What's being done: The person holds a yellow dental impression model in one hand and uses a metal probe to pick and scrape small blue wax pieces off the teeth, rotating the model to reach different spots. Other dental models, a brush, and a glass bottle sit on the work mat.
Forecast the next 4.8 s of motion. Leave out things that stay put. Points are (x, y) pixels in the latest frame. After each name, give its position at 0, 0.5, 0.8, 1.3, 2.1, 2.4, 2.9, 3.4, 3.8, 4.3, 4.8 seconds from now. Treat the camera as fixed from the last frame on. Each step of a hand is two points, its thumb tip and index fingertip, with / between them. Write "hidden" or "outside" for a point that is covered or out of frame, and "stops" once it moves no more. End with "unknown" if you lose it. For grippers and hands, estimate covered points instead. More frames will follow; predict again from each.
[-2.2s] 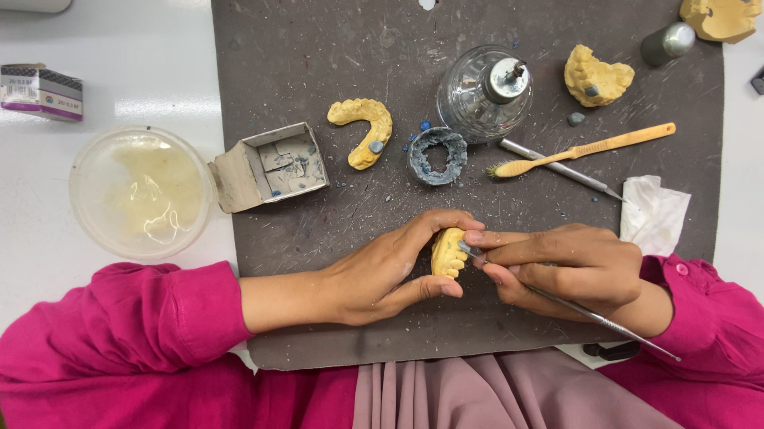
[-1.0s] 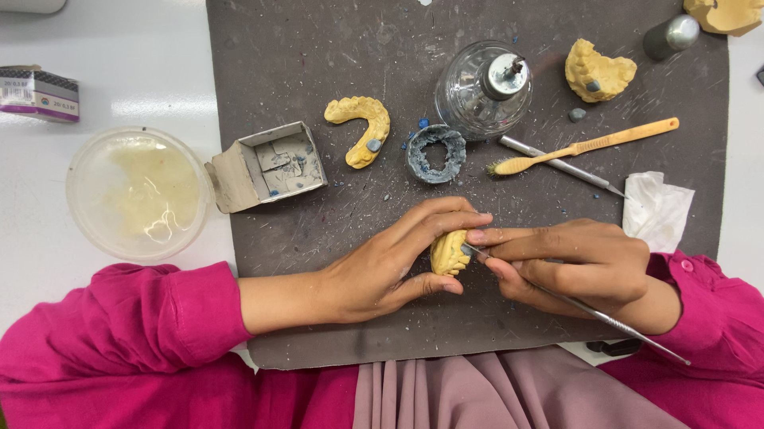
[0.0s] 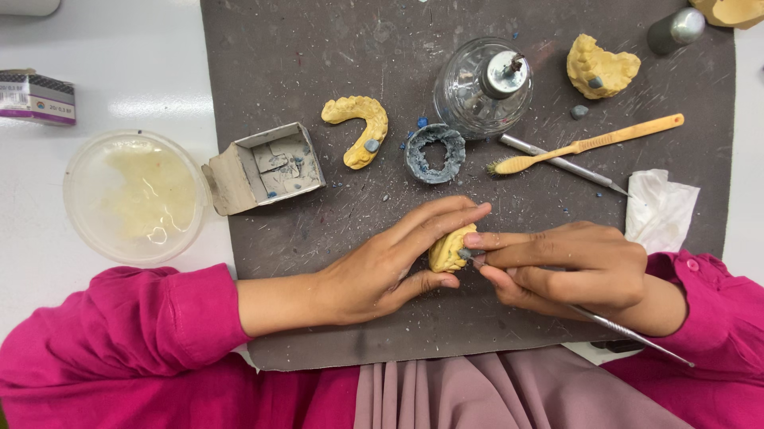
double-ended metal wax carving probe: (579, 310) (576, 315) (575, 314) (599, 303) (583, 316) (582, 316) (582, 317) (582, 318) (582, 307) (563, 319) (566, 320)
left hand: (454, 290)/(482, 209) (454, 292)/(481, 211) (453, 293)/(483, 211) (452, 286)/(485, 209) (455, 295)/(482, 222) (456, 297)/(481, 226) (456, 303)/(480, 229) (454, 306)/(477, 227) (456, 305)/(474, 232) (456, 294)/(476, 227) (456, 292)/(473, 224)
right hand: (487, 268)/(522, 273) (480, 267)/(526, 275) (481, 272)/(528, 279) (496, 267)/(525, 272) (489, 277)/(533, 281) (489, 272)/(532, 279) (488, 273)/(534, 281) (488, 278)/(533, 282) (493, 270)/(532, 273) (495, 286)/(528, 287) (484, 284)/(523, 291)

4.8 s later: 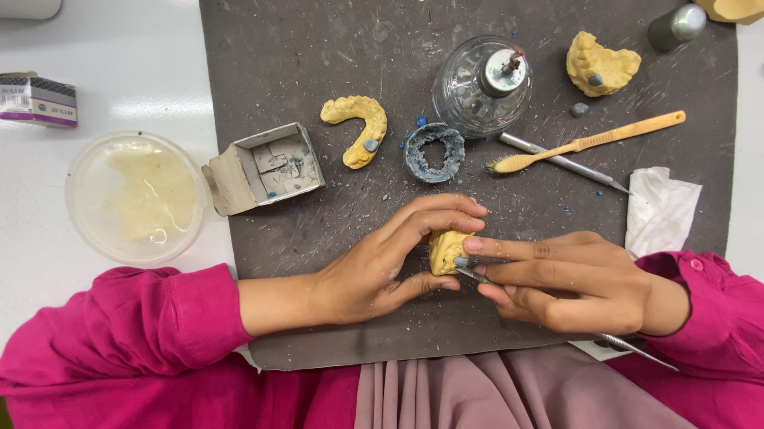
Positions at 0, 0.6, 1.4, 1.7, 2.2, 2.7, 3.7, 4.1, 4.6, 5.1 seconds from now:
double-ended metal wax carving probe: (567, 319) (567, 316) (564, 318) (565, 318) (566, 320) (588, 308) (579, 316) (600, 292) (586, 304) (583, 303)
left hand: (456, 291)/(474, 223) (456, 295)/(469, 234) (455, 294)/(472, 226) (456, 295)/(472, 231) (456, 295)/(474, 232) (455, 293)/(479, 208) (454, 288)/(480, 222) (454, 299)/(474, 216) (453, 301)/(474, 218) (456, 305)/(472, 223)
right hand: (485, 283)/(524, 290) (488, 274)/(495, 265) (491, 282)/(531, 292) (491, 279)/(513, 285) (489, 283)/(511, 286) (499, 279)/(524, 276) (494, 278)/(536, 283) (508, 268)/(530, 265) (495, 275)/(522, 271) (495, 276)/(523, 273)

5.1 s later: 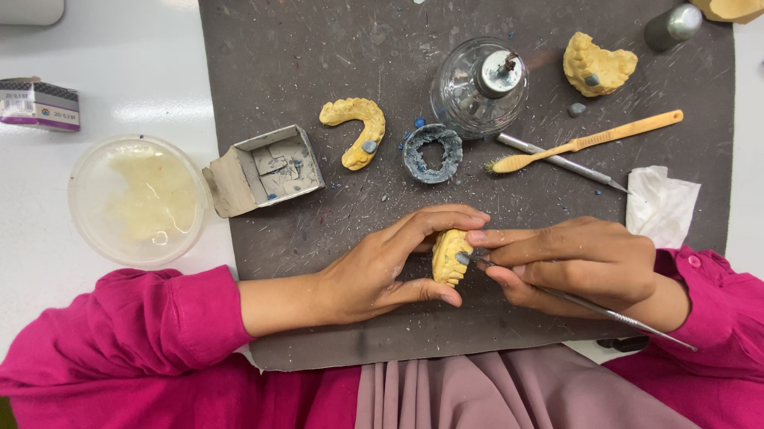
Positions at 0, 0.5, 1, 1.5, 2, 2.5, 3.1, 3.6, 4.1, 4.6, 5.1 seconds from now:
yellow dental model with blue wax tooth: (451, 256) (451, 257) (450, 255) (436, 248) (418, 253) (437, 242) (440, 252) stops
double-ended metal wax carving probe: (583, 303) (576, 308) (577, 298) (566, 285) (561, 281) (561, 297) (548, 299) (548, 299) (565, 297) stops
left hand: (456, 306)/(472, 223) (454, 307)/(473, 226) (455, 305)/(471, 224) (454, 298)/(449, 213) (456, 292)/(421, 220) (447, 266)/(443, 219) (452, 273)/(449, 233) (450, 273)/(452, 235) stops
right hand: (495, 277)/(523, 273) (494, 277)/(518, 274) (494, 269)/(520, 262) (500, 238)/(464, 253) (491, 249)/(525, 241) (491, 269)/(510, 261) (498, 273)/(483, 251) (493, 273)/(490, 270) (493, 269)/(509, 268) stops

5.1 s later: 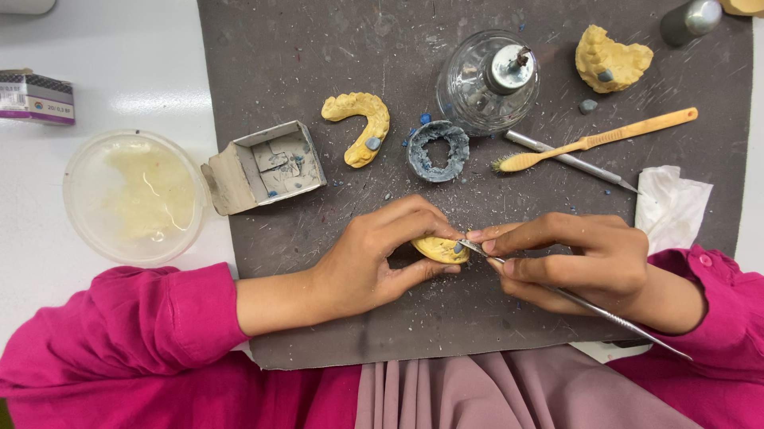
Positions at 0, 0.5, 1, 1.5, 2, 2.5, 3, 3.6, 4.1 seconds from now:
double-ended metal wax carving probe: (575, 299) (574, 302) (582, 298) (563, 304) (555, 302) (569, 297) (565, 296) (549, 318) (535, 319)
left hand: (448, 275)/(454, 237) (449, 275)/(453, 237) (448, 275)/(454, 236) (449, 279)/(452, 238) (452, 276)/(453, 238) (451, 272)/(439, 233) (448, 264)/(422, 232) (462, 284)/(438, 234) (459, 286)/(439, 240)
right hand: (498, 271)/(509, 264) (497, 270)/(509, 268) (498, 267)/(512, 263) (501, 283)/(508, 275) (498, 268)/(494, 258) (501, 267)/(519, 258) (489, 261)/(516, 254) (481, 291)/(504, 281) (476, 294)/(504, 292)

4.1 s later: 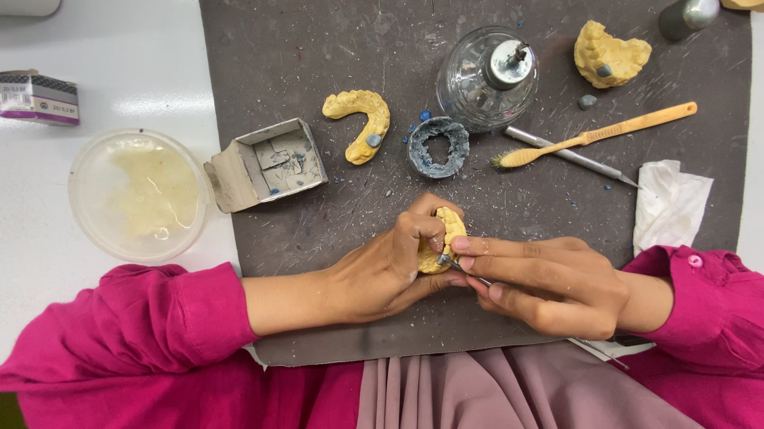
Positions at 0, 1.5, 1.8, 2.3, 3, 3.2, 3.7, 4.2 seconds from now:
yellow dental model with blue wax tooth: (441, 242) (424, 224) (435, 232) (438, 237) stops
double-ended metal wax carving probe: (536, 313) (524, 245) stops
yellow toothbrush: (596, 135) (598, 128) (603, 126) (574, 211) (557, 222) (569, 216) (607, 172) (573, 192)
left hand: (460, 284)/(440, 236) (449, 262)/(436, 195) (464, 275)/(455, 206) (462, 272)/(455, 216) (462, 276)/(457, 223) (463, 277)/(457, 222) (464, 272)/(451, 216) (453, 277)/(460, 206)
right hand: (478, 290)/(505, 287) (573, 170)/(576, 136) (583, 145)/(593, 127) (518, 225)/(508, 209) (505, 239)/(495, 219) (516, 227)/(511, 212) (565, 171)/(569, 157) (526, 206)/(523, 193)

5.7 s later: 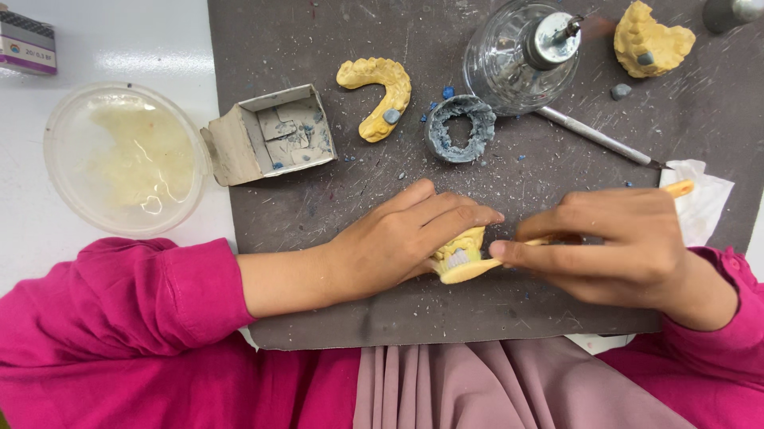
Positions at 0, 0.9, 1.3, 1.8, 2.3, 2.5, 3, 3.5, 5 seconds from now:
yellow dental model with blue wax tooth: (458, 248) (455, 234) (434, 214) (435, 206) (439, 208) (448, 219) (449, 225) (453, 232) (455, 232)
double-ended metal wax carving probe: (549, 242) (549, 242) (549, 242) (555, 247) (605, 201) (728, 183) (668, 216) (633, 234) (621, 237)
yellow toothbrush: (567, 231) (579, 224) (650, 137) (632, 138) stops
left hand: (457, 265)/(493, 219) (451, 256)/(481, 208) (456, 242)/(466, 170) (416, 229)/(436, 194) (432, 234)/(433, 194) (443, 244)/(444, 202) (445, 256)/(447, 216) (448, 264)/(452, 221) (451, 262)/(453, 225)
right hand: (507, 259)/(508, 245) (521, 235)/(500, 229) (604, 160)/(598, 137) (544, 245)/(537, 225) (535, 211)/(529, 187) (536, 221)/(532, 205) (500, 234)/(531, 214) (501, 249)/(522, 239) (491, 243)/(515, 241)

